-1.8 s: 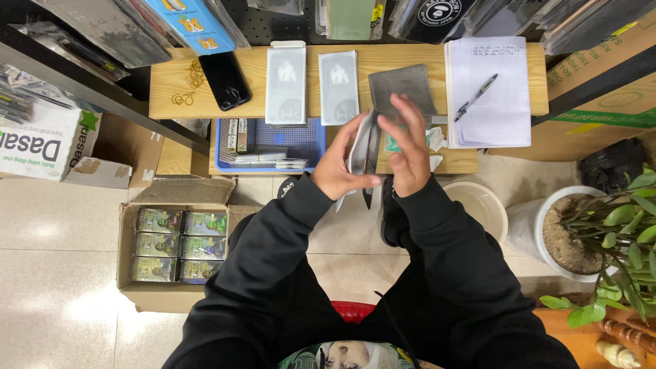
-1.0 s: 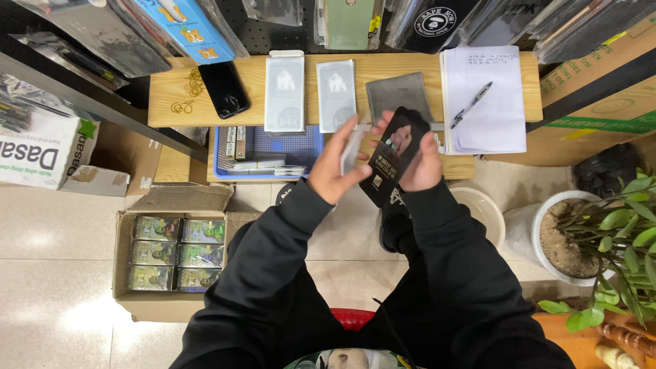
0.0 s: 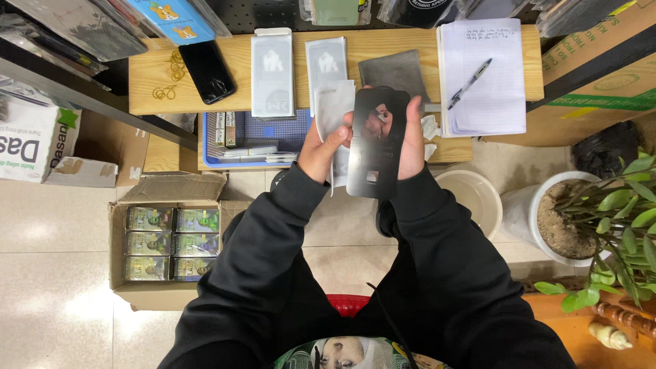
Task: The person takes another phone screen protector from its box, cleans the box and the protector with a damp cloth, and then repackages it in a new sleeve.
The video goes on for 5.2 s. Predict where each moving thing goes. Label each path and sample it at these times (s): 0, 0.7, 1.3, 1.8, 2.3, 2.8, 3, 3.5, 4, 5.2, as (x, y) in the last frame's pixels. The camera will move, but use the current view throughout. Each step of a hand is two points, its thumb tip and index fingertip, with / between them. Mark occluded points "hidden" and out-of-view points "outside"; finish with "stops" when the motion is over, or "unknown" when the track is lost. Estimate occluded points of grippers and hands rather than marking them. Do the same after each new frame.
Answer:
black screen protector with gorilla logo: (377, 142) (379, 146) (379, 148) (379, 147) (379, 147) (378, 145) (377, 144) (365, 125) (339, 122) (348, 130)
white translucent sleeve: (334, 123) (335, 127) (336, 128) (336, 127) (335, 128) (334, 128) (334, 127) (356, 127) (324, 143) (333, 147)
left hand: (346, 128)/(344, 117) (346, 135)/(348, 113) (350, 134)/(351, 117) (348, 135)/(348, 119) (349, 134)/(349, 118) (350, 133)/(348, 123) (352, 132)/(349, 115) (376, 151)/(355, 104) (304, 114)/(365, 128) (326, 125)/(360, 125)
right hand: (418, 101)/(361, 95) (428, 104)/(368, 107) (430, 103)/(377, 124) (426, 120)/(371, 102) (427, 120)/(369, 100) (425, 111)/(369, 94) (423, 107)/(368, 93) (383, 118)/(397, 88) (404, 121)/(391, 89) (360, 166)/(342, 119)

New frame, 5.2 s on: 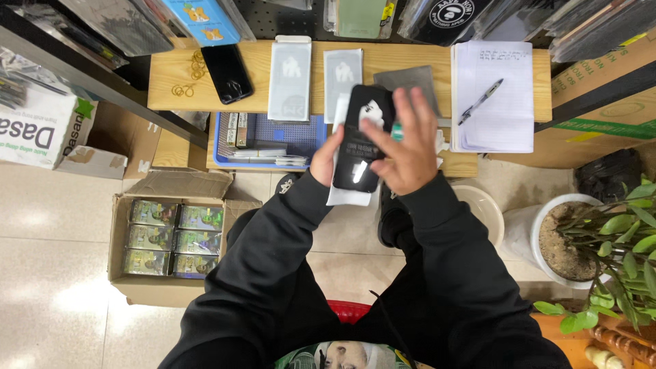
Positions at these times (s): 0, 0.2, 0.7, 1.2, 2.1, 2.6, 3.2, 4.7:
black screen protector with gorilla logo: (363, 138) (345, 123) (351, 127) (357, 136) (374, 154) (363, 146) (356, 141) (304, 112)
white translucent sleeve: (346, 154) (332, 142) (337, 147) (345, 150) (355, 157) (344, 152) (341, 152) (303, 130)
left hand: (342, 132)/(374, 134) (318, 111)/(361, 117) (330, 116)/(372, 124) (344, 133)/(372, 136) (363, 140)/(389, 159) (347, 138)/(372, 149) (337, 125)/(360, 127) (273, 101)/(322, 94)
right hand: (375, 174)/(360, 127) (342, 201)/(324, 162) (347, 202)/(326, 163) (377, 177)/(374, 121) (401, 144)/(401, 94) (394, 139)/(398, 93) (351, 182)/(343, 134) (351, 195)/(333, 155)

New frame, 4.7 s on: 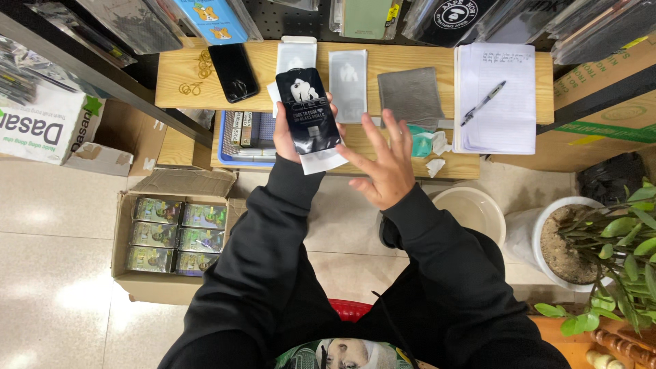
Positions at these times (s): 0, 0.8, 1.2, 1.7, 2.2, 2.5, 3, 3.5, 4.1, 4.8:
black screen protector with gorilla logo: (309, 111) (338, 117) (374, 141) (378, 132) (377, 134) (386, 128) (409, 159) (412, 144) (411, 147) (430, 124)
white translucent sleeve: (308, 128) (332, 138) (354, 155) (367, 139) (369, 137) (376, 135) (351, 133) (369, 135) (364, 163) (364, 157)
left hand: (279, 99)/(327, 94) (313, 108)/(362, 108) (354, 131)/(393, 143) (368, 148)/(382, 131) (374, 145)/(384, 121) (384, 149)/(386, 123) (344, 122)/(360, 128) (368, 145)/(368, 144) (373, 153)/(373, 134) (369, 143)/(368, 142)
right hand: (354, 192)/(337, 153) (382, 176)/(364, 131) (430, 151)/(414, 102) (406, 145)/(401, 104) (391, 150)/(390, 111) (390, 137)/(412, 102) (446, 145)/(415, 97) (428, 142)/(441, 88) (439, 120)/(435, 93) (483, 108)/(470, 97)

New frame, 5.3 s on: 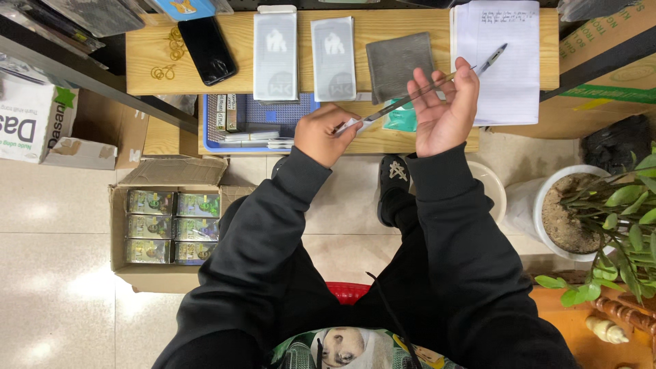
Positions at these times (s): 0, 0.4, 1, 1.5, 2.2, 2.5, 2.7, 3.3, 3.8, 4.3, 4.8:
black screen protector with gorilla logo: (400, 104) (392, 105) (367, 115) hidden hidden hidden hidden hidden hidden hidden hidden
white translucent sleeve: (350, 126) (353, 124) (352, 122) (340, 144) (354, 142) (336, 124) (325, 132) (391, 123) (373, 146) (342, 139) (340, 93)
left hand: (359, 127)/(358, 129) (356, 125)/(357, 125) (357, 125)/(358, 122) (353, 112)/(350, 117) (368, 133)/(361, 125) (315, 89)/(326, 105) (261, 76)/(289, 86) (367, 131)/(355, 159) (371, 129)/(369, 139) (333, 100)/(337, 104) (333, 100)/(333, 104)
right hand: (466, 75)/(458, 67) (465, 73)/(460, 66) (442, 74)/(460, 63) (350, 135)/(350, 101) (363, 122)/(371, 91) (330, 162)/(331, 166) (321, 169)/(321, 172) (408, 88)/(399, 92) (381, 110)/(391, 116) (358, 122)/(357, 121) (338, 143)/(340, 162)

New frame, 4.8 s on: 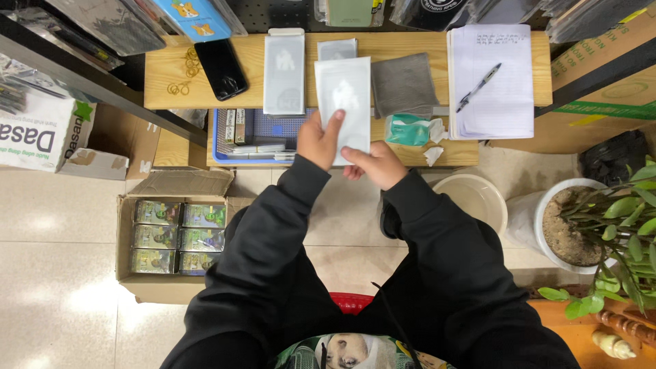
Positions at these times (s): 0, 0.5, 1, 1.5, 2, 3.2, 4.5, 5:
white translucent sleeve: (344, 110) (384, 147) (347, 125) (283, 76) stops
white translucent sleeve: (337, 50) (337, 50) (337, 50) (337, 50) (337, 50) (338, 82) (323, 166) (329, 163)
left hand: (338, 116)/(338, 120) (390, 156)/(377, 156) (352, 136)/(333, 122) (279, 87)/(257, 68) (298, 101)/(275, 87) (334, 122)/(335, 127) (307, 128)/(368, 140) (318, 130)/(380, 146)
right hand: (343, 156)/(345, 174) (396, 113)/(394, 119) (422, 98)/(413, 111) (393, 114)/(386, 125) (387, 120)/(382, 127) (385, 123)/(381, 130) (346, 204)/(342, 207) (350, 193)/(347, 188)

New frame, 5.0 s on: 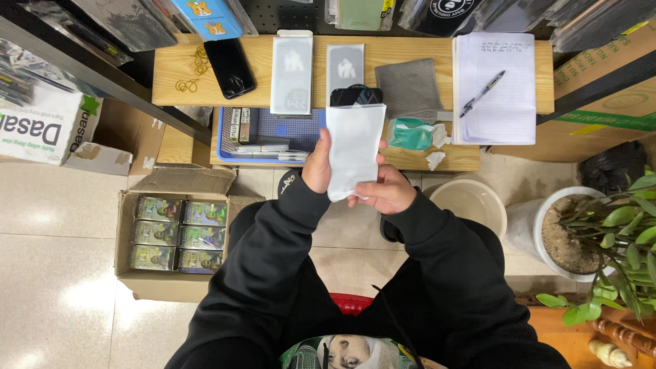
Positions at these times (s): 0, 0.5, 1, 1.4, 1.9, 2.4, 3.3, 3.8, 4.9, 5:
white translucent sleeve: (354, 152) (378, 181) (413, 203) (415, 202) (415, 205) (410, 211) (374, 187) (353, 176) (355, 166) (355, 165)
black screen protector with gorilla logo: (356, 97) (386, 125) (415, 156) (417, 154) (423, 154) (437, 151) (379, 182) (364, 169) stops
left hand: (327, 128)/(386, 145) (344, 143)/(398, 164) (397, 206)/(418, 193) (406, 216)/(423, 198) (408, 220)/(424, 204) (406, 225)/(426, 213) (353, 149)/(409, 176) (342, 146)/(377, 144) (353, 145)/(384, 153) (351, 143)/(384, 151)
right hand: (355, 192)/(352, 187) (426, 162)/(397, 117) (451, 166)/(400, 126) (460, 153)/(410, 118) (473, 145)/(419, 109) (500, 124)/(451, 96) (429, 134)/(386, 125) (383, 179)/(372, 130) (399, 167)/(380, 118) (396, 166)/(390, 111)

